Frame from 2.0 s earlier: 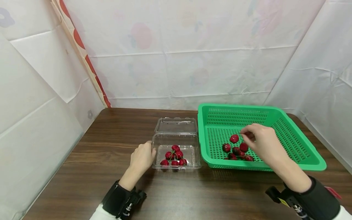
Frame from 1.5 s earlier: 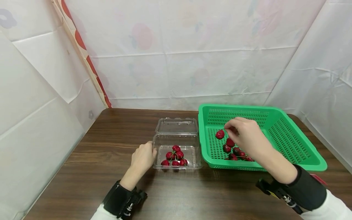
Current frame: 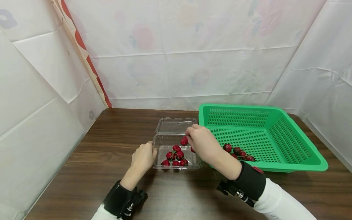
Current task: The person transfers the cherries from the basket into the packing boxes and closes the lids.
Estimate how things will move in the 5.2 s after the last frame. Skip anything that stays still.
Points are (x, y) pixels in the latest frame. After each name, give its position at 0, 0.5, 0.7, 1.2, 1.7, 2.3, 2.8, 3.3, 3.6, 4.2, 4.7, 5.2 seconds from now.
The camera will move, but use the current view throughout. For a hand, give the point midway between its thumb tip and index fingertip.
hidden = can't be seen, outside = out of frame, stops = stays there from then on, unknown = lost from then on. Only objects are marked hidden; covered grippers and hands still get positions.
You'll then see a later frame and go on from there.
pair of red cherries: (188, 144) (186, 151) (185, 154) hidden hidden (186, 159) (190, 160) stops
right hand: (182, 138) (182, 146) (181, 149) (181, 155) (181, 156) (182, 151) (185, 149) (202, 145) (214, 142) (226, 141) (229, 144) (229, 150)

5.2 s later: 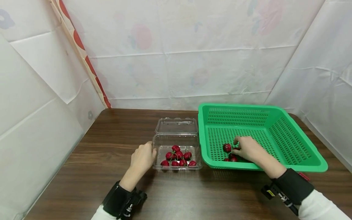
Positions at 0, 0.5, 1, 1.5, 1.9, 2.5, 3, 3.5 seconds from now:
pair of red cherries: (232, 149) (231, 148) (231, 145) (231, 140) (231, 136) (229, 134) (219, 133) (197, 133)
right hand: (229, 150) (229, 153) (229, 145) (230, 139) (231, 135) (230, 134) (222, 134) (199, 134)

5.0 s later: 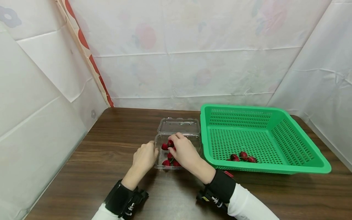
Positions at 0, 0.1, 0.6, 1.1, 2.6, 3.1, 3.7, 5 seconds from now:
pair of red cherries: (168, 145) (167, 147) (164, 153) (164, 156) stops
right hand: (163, 145) (163, 146) (160, 153) (162, 157) (192, 147) (214, 145) (232, 149) (244, 160)

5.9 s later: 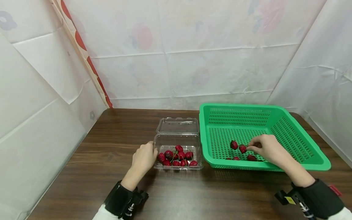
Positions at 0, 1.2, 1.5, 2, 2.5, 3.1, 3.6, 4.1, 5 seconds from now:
pair of red cherries: (238, 147) (206, 134) (195, 134) (182, 135) (175, 134) (171, 141) (169, 146) stops
right hand: (244, 150) (213, 139) (202, 139) (186, 139) (177, 138) (172, 142) (170, 146) (169, 149) (167, 151)

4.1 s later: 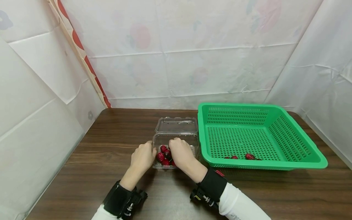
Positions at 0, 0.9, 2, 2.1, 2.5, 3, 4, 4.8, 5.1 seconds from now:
right hand: (167, 148) (166, 150) (191, 148) (194, 148) (209, 146) (218, 147) (227, 158) (227, 159) (226, 156)

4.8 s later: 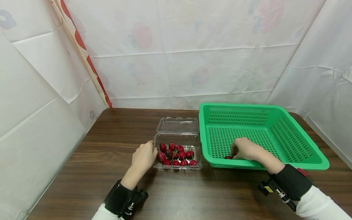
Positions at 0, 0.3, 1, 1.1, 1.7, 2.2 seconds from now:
pair of red cherries: (230, 157) (230, 155) (227, 149) (226, 147) (223, 138) (209, 132)
right hand: (228, 159) (227, 156) (224, 148) (224, 146) (221, 137) (207, 131)

